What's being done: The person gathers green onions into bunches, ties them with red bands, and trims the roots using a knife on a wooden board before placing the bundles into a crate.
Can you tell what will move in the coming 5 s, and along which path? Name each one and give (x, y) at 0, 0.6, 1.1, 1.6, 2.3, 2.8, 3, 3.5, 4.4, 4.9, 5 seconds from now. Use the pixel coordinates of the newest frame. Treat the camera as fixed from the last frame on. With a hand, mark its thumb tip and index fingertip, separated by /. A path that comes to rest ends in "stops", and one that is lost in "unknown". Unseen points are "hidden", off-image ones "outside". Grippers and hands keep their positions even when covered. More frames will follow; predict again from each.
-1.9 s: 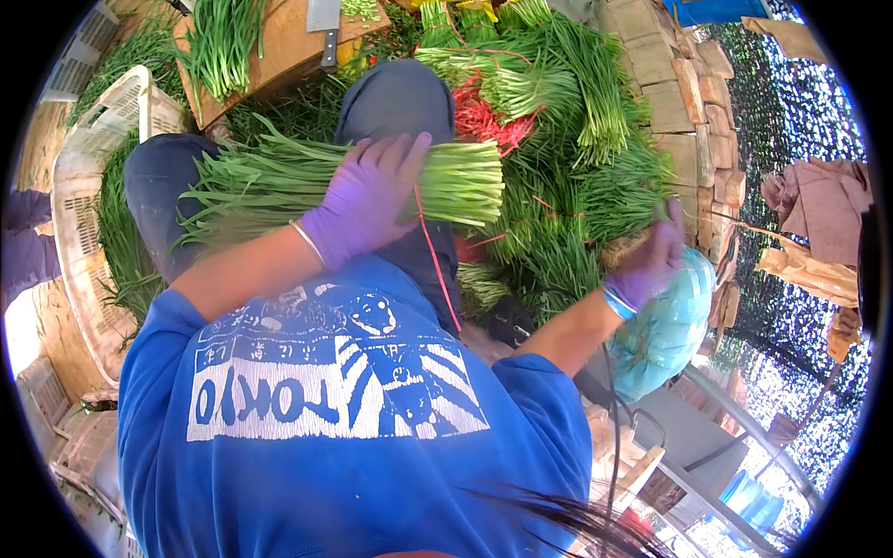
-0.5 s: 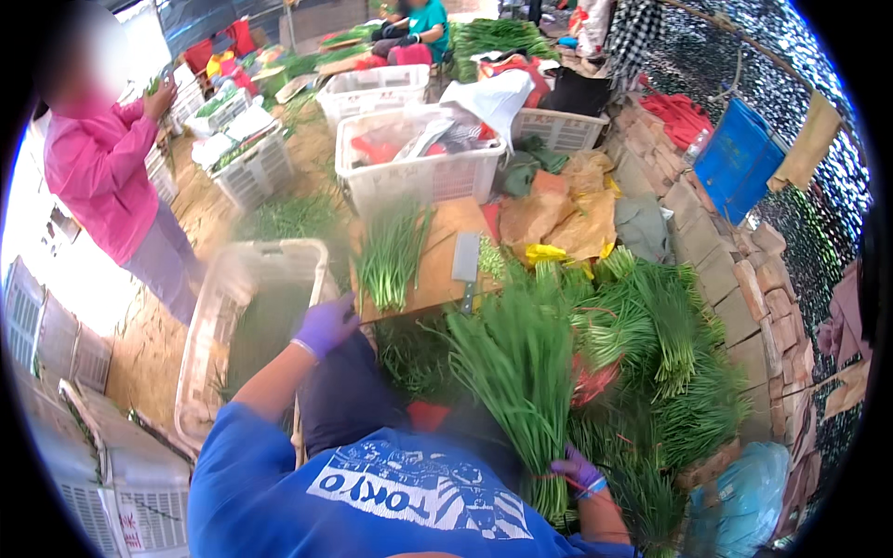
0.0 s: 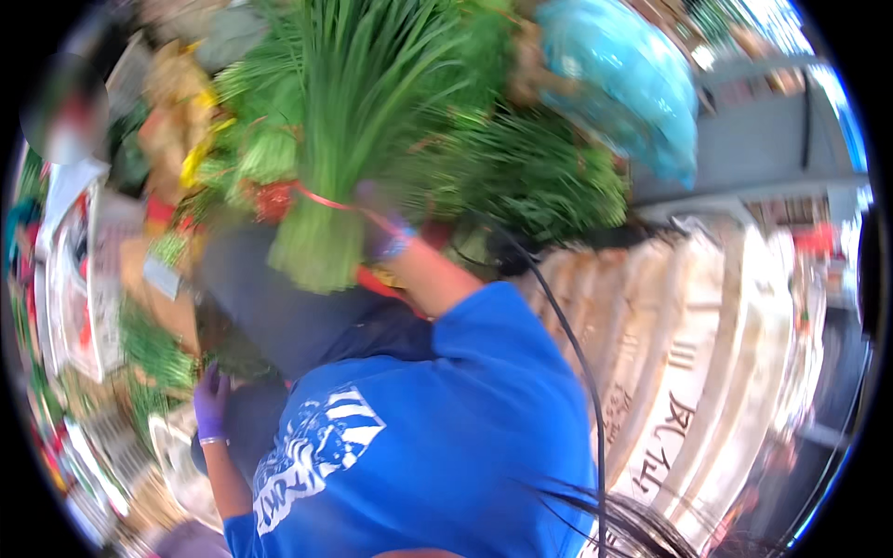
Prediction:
green onion bunch tied with a red band: (349, 112) (621, 193) (504, 158) stops
loose bunch of green onions: (156, 349) (156, 349) (156, 349) (156, 349) (156, 349) (156, 349) (156, 349) (162, 358) (181, 362) (175, 345) (172, 345)
left hand: (227, 380)/(217, 365) (222, 359)/(216, 344) (406, 379)/(429, 317) (300, 432)/(310, 371) (200, 467)/(182, 434) (134, 479)/(114, 455) (122, 500)/(101, 484) (210, 382)/(202, 380) (249, 394)/(250, 384) (190, 358)/(176, 344) (194, 354)/(184, 336)
right hand: (352, 185)/(318, 183) (628, 174)/(617, 165) (369, 161)/(399, 140) (247, 244)/(245, 202) unknown

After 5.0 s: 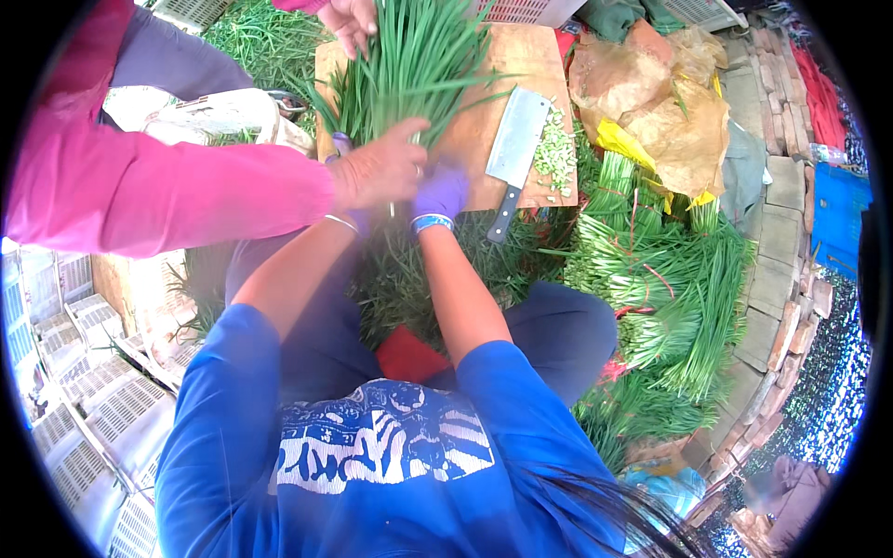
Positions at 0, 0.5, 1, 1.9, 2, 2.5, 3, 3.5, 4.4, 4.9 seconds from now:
loose bunch of green onions: (395, 95) (414, 99) (414, 101) (406, 113) (405, 115) (409, 109) (410, 108) outside (462, 100) (446, 120)
left hand: (414, 192)/(443, 179) (405, 198)/(425, 186) (389, 165)/(351, 134) (408, 170)/(384, 137) (413, 163)/(384, 134) (410, 162)/(354, 119) (400, 147)/(369, 128) (425, 72)/(428, 21) (484, 165)/(418, 134) (261, 317)/(219, 302)
right hand: (426, 168)/(434, 163) (446, 197)/(440, 202) (447, 174)/(469, 171) (381, 250)/(406, 192) (372, 255)/(409, 180) (464, 161)/(458, 160) (430, 128)/(432, 149) (411, 41)/(423, 18) (499, 132)/(518, 131) (518, 204)/(545, 160)

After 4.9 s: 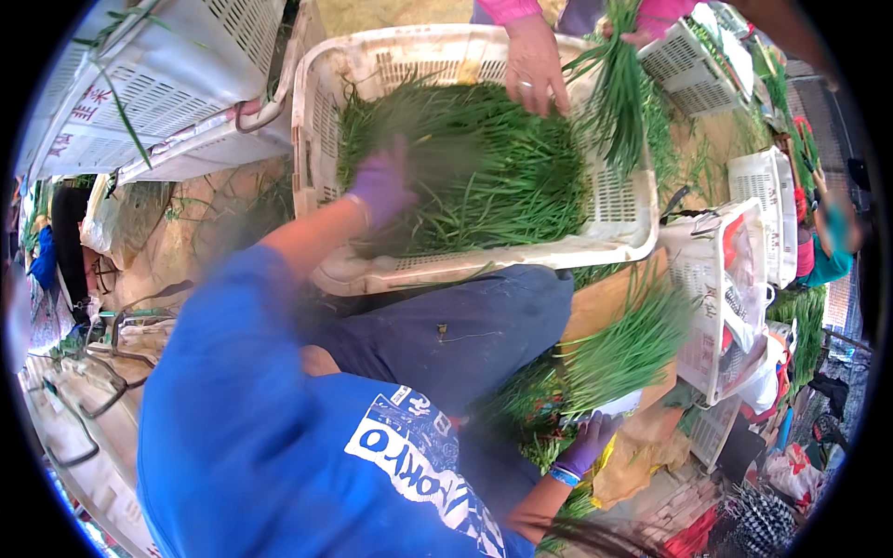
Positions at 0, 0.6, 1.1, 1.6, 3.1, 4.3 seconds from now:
handful of long green onions: (412, 151) (397, 145) (417, 151) (429, 149) (608, 474) (507, 536)
left hand: (418, 205)/(422, 144) (363, 200)/(357, 160) (414, 207)/(399, 191) (407, 199)/(401, 184) (561, 482)/(618, 446) (480, 364)/(492, 359)
right hand: (600, 415)/(620, 412) (553, 400)/(581, 387) (549, 414)/(571, 400) (549, 447)/(569, 437) (563, 455)/(591, 451) outside

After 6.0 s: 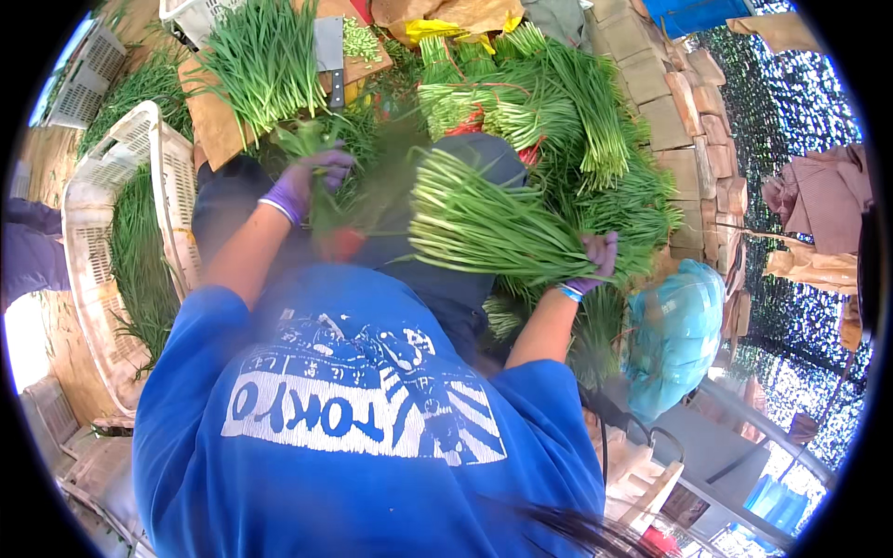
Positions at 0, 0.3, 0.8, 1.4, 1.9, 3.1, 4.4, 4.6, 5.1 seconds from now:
handful of long green onions: (513, 232) (488, 229) (487, 231) (488, 227) (476, 217) (479, 239) (404, 48) (386, 27) outside
left hand: (369, 181)/(379, 166) (385, 205)/(389, 171) (420, 221)/(425, 170) (420, 228)/(425, 196) (325, 159)/(348, 155) (425, 210)/(397, 154) outside/(484, 1) (319, 53)/(410, 43) (336, 151)/(376, 158)
right hand: (609, 240)/(605, 248) (604, 235)/(598, 229) (602, 243)/(599, 235) (600, 243)/(598, 238) (574, 236)/(575, 225) (597, 243)/(590, 236) outside outside outside

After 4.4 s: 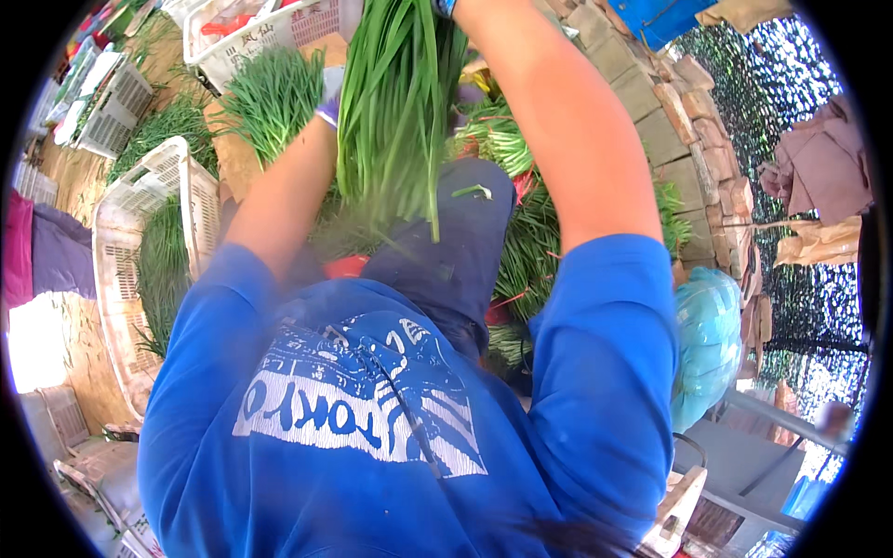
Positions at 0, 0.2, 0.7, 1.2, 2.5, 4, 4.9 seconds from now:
handful of long green onions: (395, 91) (381, 74) (427, 27) (401, 23) (377, 40) (388, 25) (472, 71)
left hand: (376, 39)/(448, 41) (322, 96)/(395, 84) (338, 176)/(373, 184) (373, 123)/(365, 89) (292, 141)/(306, 104) (385, 111)/(351, 42) (348, 157)/(318, 50)

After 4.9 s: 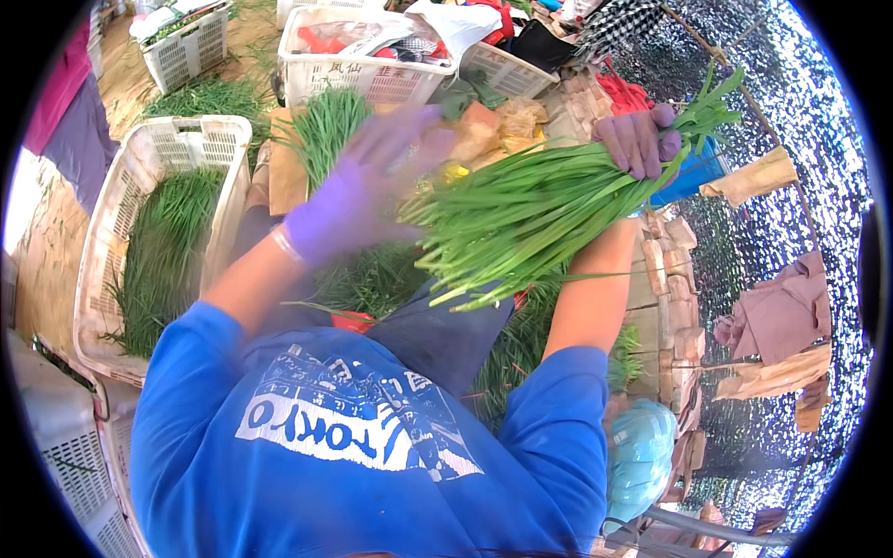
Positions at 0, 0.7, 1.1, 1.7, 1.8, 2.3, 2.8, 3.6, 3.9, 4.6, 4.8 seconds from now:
handful of long green onions: (544, 206) (528, 227) (545, 257) (538, 267) (539, 270) (515, 263) (483, 264) (518, 297) (514, 296) (510, 303) (508, 307)
left hand: (412, 227)/(444, 135) (382, 214)/(393, 193) (405, 247)/(421, 227) (351, 265)/(361, 271) (338, 283)/(339, 261) (436, 233)/(443, 215) (402, 231)/(410, 211) (332, 272)/(341, 241) (411, 272)/(434, 269) (385, 263)/(391, 273) (360, 261)/(368, 271)
right hand: (674, 143)/(666, 111) (669, 196)/(664, 171) (707, 250)/(717, 233) (677, 257)/(684, 249) (677, 256)/(688, 244) (655, 254)/(658, 238) (619, 234)/(620, 233) (669, 301)/(683, 280) (664, 303)/(679, 287) (657, 305)/(670, 293) (653, 305)/(669, 291)

